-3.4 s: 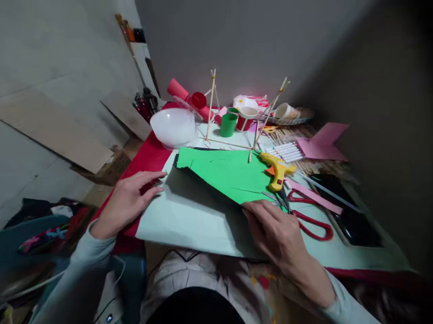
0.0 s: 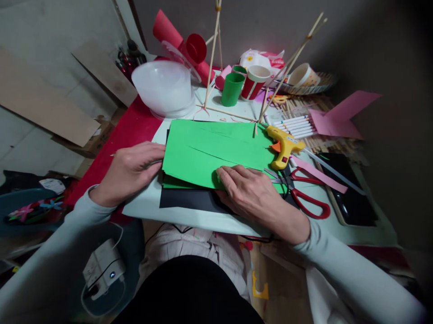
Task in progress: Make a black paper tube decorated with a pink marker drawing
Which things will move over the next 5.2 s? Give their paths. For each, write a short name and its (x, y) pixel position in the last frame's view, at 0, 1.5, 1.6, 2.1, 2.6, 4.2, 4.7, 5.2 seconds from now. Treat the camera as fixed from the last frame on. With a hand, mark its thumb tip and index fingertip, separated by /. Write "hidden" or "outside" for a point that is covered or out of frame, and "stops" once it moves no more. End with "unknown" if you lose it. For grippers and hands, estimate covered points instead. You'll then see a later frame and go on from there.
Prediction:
black paper sheet: (200, 200) (200, 200) (200, 200) (221, 186) (217, 189) (239, 221) hidden (249, 141)
stack of green paper sheets: (216, 155) (238, 113) (234, 118) (254, 141) (233, 153) (182, 175) stops
left hand: (166, 160)/(171, 165) (188, 126)/(191, 127) (197, 125)/(196, 124) (200, 117)/(200, 117) (170, 156)/(184, 161) (182, 165)/(193, 150) (170, 163)/(180, 155) (213, 73)/(214, 88)
right hand: (221, 184)/(222, 183) (248, 146)/(250, 156) (243, 150)/(242, 156) (218, 212)/(212, 199) (212, 201)/(212, 198) unknown

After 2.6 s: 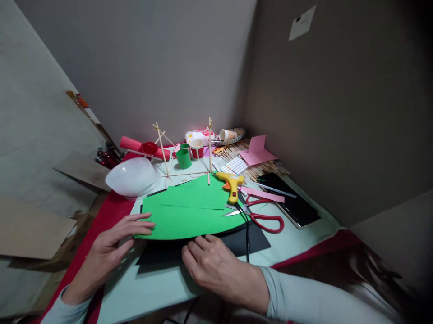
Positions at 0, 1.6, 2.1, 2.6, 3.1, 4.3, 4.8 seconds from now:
black paper sheet: (196, 245) (187, 277) (189, 144) (195, 198) (180, 223) (181, 220) (175, 175)
stack of green paper sheets: (189, 210) (177, 196) stops
left hand: (140, 234)/(153, 234) (153, 237)/(163, 218) (146, 239)/(155, 226) (152, 175)/(159, 177) (152, 196)/(152, 193) (159, 204)/(162, 200) (147, 197)/(147, 190)
right hand: (190, 260)/(189, 257) outside/(221, 295) (269, 106)/(264, 116) (219, 150)/(215, 151) (202, 183)/(203, 184) (205, 178)/(204, 182) (198, 173)/(200, 177)

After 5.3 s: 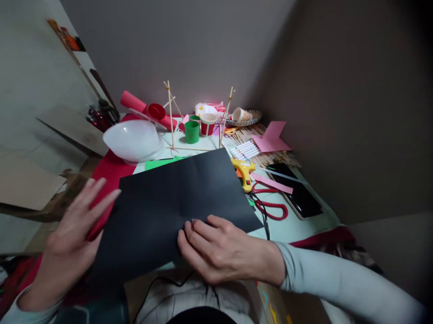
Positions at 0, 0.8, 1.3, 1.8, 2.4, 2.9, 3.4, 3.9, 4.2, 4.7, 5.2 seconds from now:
black paper sheet: (175, 212) (179, 202) (177, 201) (175, 202) (170, 203) (174, 202) (179, 173) (188, 179) (202, 184) (194, 205) (199, 199)
right hand: (192, 248)/(180, 236) (225, 201)/(226, 201) (220, 190)/(211, 186) (219, 190)/(214, 185) (214, 197)/(197, 189) (197, 193)/(197, 180) (198, 167)/(202, 165) (199, 181)/(203, 178) (210, 171)/(210, 170) (218, 179)/(204, 173) (220, 172)/(205, 170)

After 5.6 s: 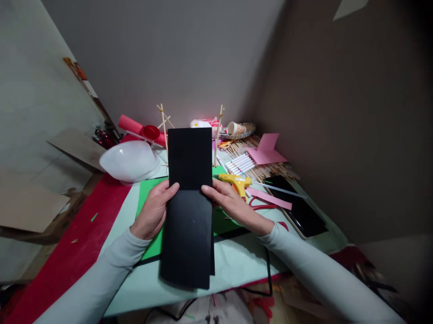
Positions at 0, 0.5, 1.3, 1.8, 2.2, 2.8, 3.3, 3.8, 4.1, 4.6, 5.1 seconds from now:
black paper sheet: (189, 202) (193, 204) (172, 238) (173, 223) (166, 239) (171, 230) (180, 215) (179, 223) (184, 201) (191, 221) (173, 230)
left hand: (185, 182)/(186, 180) (188, 190)/(194, 186) (163, 221)/(165, 211) (119, 224)/(125, 211) (168, 212)/(171, 202) (180, 201)/(179, 201) (160, 214)/(161, 213) (182, 197)/(181, 189) (176, 185)/(175, 176) (168, 187)/(171, 181) (161, 180)/(165, 176)
right hand: (201, 187)/(202, 194) (208, 175)/(216, 190) (200, 191)/(209, 194) (206, 181)/(214, 185) (188, 189)/(195, 189) (199, 166)/(208, 176) (204, 157)/(214, 160) (200, 129)/(201, 134) (196, 157)/(188, 160) (180, 172)/(180, 183) (174, 166)/(180, 182)

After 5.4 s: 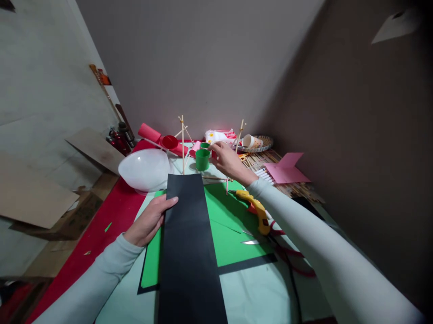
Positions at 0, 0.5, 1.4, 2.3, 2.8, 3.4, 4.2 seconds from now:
black paper sheet: (189, 248) (193, 241) (197, 254) (196, 259) (194, 257) (203, 261) (202, 264)
green paper tube: (202, 160) (202, 156) (190, 188) (187, 193) (185, 197) (188, 201) (192, 197)
left hand: (182, 197)/(187, 194) (181, 195)/(188, 193) (187, 207)/(183, 185) (167, 194)/(172, 190) (166, 198)/(176, 190) (170, 215)/(184, 188) (181, 205)/(183, 182)
right hand: (211, 159)/(206, 153) (206, 160)/(206, 162) (200, 195)/(201, 192) (195, 202)/(193, 199) (194, 207)/(199, 210) (198, 208)/(210, 214) (201, 205)/(209, 216)

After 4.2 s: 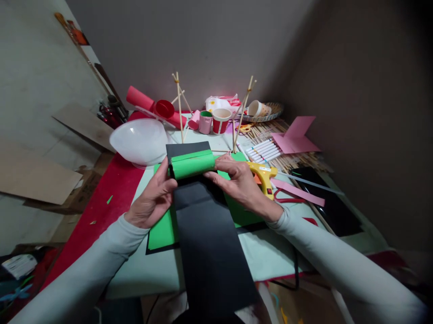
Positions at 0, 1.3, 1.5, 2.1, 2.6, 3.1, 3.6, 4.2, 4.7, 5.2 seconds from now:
black paper sheet: (206, 229) (202, 231) (199, 234) (199, 239) (198, 247) (204, 253) (207, 254) (202, 259) (198, 253) (203, 239)
green paper tube: (193, 165) (194, 175) (191, 176) (197, 184) (200, 193) (199, 193) (199, 193) (195, 193) (189, 196) (193, 192)
left hand: (181, 174)/(182, 152) (187, 175)/(179, 157) (185, 174)/(178, 161) (191, 183)/(180, 168) (199, 195)/(195, 172) (201, 196)/(192, 169) (198, 193)/(195, 170) (194, 191)/(188, 179) (190, 177)/(192, 171) (189, 182)/(188, 166)
right hand: (204, 174)/(212, 185) (208, 186)/(202, 189) (207, 195)/(204, 190) (210, 164)/(204, 162) (211, 184)/(199, 180) (206, 201)/(200, 185) (209, 197)/(201, 185) (207, 198)/(193, 193) (205, 209)/(191, 205) (222, 185)/(223, 161)

